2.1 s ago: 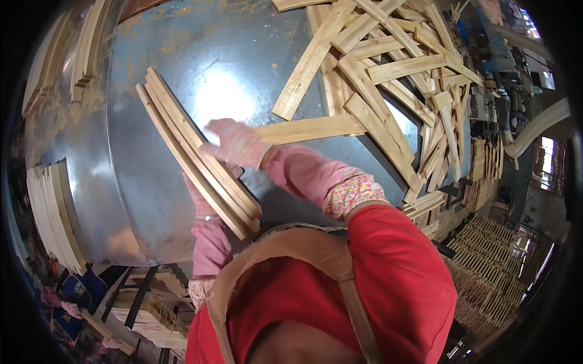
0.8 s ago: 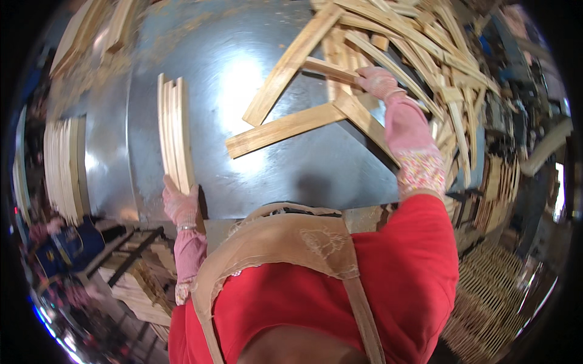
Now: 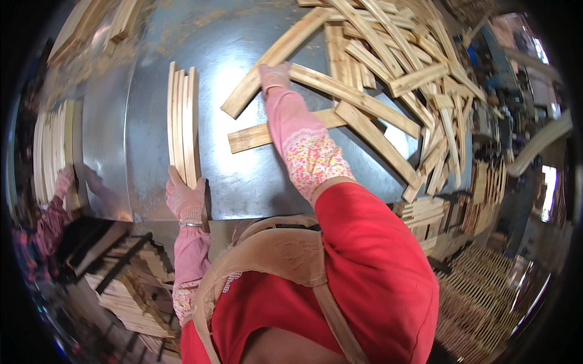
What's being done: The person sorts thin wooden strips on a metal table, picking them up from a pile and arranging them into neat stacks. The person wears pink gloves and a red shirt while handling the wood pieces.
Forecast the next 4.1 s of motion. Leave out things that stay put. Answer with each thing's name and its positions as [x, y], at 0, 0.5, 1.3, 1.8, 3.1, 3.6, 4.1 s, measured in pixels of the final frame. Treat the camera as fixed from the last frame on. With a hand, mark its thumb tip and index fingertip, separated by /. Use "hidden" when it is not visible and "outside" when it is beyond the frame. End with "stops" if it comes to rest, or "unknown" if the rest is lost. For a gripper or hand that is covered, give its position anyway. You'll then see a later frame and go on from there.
long wooden strip: [273, 59] [196, 146] hidden hidden hidden hidden hidden
curved wooden strip: [378, 144] [378, 144] [378, 144] [300, 128] [131, 167] stops
long wooden strip: hidden hidden hidden hidden [296, 26] [300, 19] [271, 83]
thin wooden strip: hidden hidden hidden hidden [331, 15] [349, 49] [286, 105]
left hand: [201, 181]/[170, 168] [203, 188]/[169, 169] [196, 178]/[167, 169] [211, 162]/[185, 126] [236, 111]/[219, 91] [289, 64]/[276, 46] [266, 119]/[280, 125]
right hand: [257, 70]/[280, 65] [338, 96]/[339, 83] [282, 147]/[279, 130] [321, 140]/[310, 107] [294, 24]/[307, 18] [353, 99]/[359, 83] [335, 108]/[348, 88]

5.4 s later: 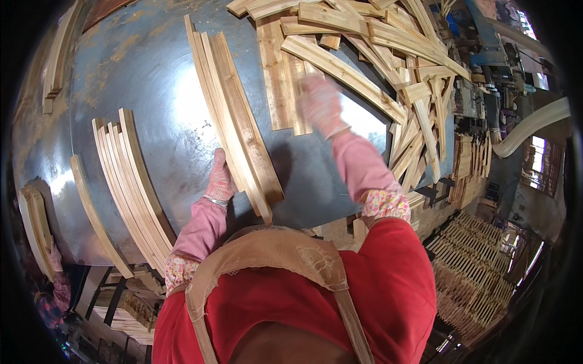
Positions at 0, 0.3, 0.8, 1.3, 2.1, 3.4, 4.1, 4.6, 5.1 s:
stack of curved wooden strips: [128, 191] [128, 191] [128, 191] [145, 201] [64, 162] [149, 194] stops
long wooden strip: [217, 109] [211, 114] [179, 162] [166, 166] hidden hidden hidden hidden hidden
thin wooden strip: [248, 123] [245, 123] [189, 156] [180, 166] hidden hidden hidden hidden hidden
flat wooden strip: [233, 127] [228, 130] [194, 159] [184, 166] hidden hidden hidden hidden hidden
knotty wooden strip: [228, 114] [220, 118] [189, 162] [182, 167] hidden hidden hidden hidden hidden
pale wooden strip: [346, 76] [316, 71] [198, 159] [184, 167] hidden hidden hidden hidden hidden
knotty wooden strip: hidden hidden hidden hidden [217, 138] [294, 75] [274, 121] [217, 131] [160, 155]
wide wooden strip: hidden hidden [259, 50] [259, 50] [259, 50] [259, 50] [240, 123] [205, 148] [150, 159]
left hand: [216, 149]/[241, 144] [211, 151]/[236, 144] [182, 182]/[182, 174] [131, 195]/[111, 192] [51, 213]/[52, 180] [202, 105]/[189, 79] [217, 175]/[218, 168] [209, 188]/[220, 189] [205, 233]/[170, 216]
right hand: [303, 94]/[304, 79] [326, 93]/[334, 74] [182, 143]/[201, 129] [162, 152]/[186, 122] [91, 168]/[78, 120] [273, 114]/[275, 83] [257, 138]/[263, 127] [205, 170]/[224, 138] [181, 207]/[185, 185]

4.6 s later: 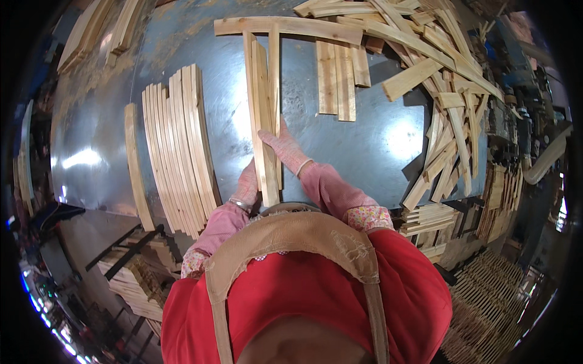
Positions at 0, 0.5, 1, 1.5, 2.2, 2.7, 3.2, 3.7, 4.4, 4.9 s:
knotty wooden strip: [274, 105] [217, 120] [215, 123] hidden hidden hidden hidden hidden hidden hidden
wide wooden strip: [261, 118] [206, 121] [207, 127] hidden hidden hidden hidden hidden hidden hidden
curved wooden strip: [287, 27] [287, 27] [271, 67] [257, 110] [230, 138] [223, 125] [249, 122] [161, 155] stops
wide wooden strip: [401, 38] [401, 38] [287, 29] [263, 107] [255, 116] [256, 115] [269, 114] [209, 125] [122, 153] [132, 179]
curved wooden strip: hidden hidden hidden [276, 51] [276, 51] [276, 51] [276, 51] [276, 51] [311, 41] [302, 76]
flat wooden strip: hidden hidden hidden hidden hidden hidden hidden hidden [233, 141] [234, 125]
left hand: [256, 157]/[266, 162] [243, 198]/[214, 174] [227, 193]/[213, 177] [245, 166]/[235, 153] [279, 204]/[272, 189] [258, 197]/[241, 179] [266, 191]/[250, 168] [247, 186]/[233, 161] [145, 167]/[131, 168] [245, 169]/[243, 150]
right hand: [259, 133]/[278, 114] [226, 169]/[233, 152] [327, 43]/[330, 18] [266, 109]/[268, 120] [267, 138]/[273, 112] [271, 133]/[275, 115] [282, 139]/[284, 126] [227, 139]/[227, 127] [301, 49]/[310, 53] [302, 95]/[314, 85]

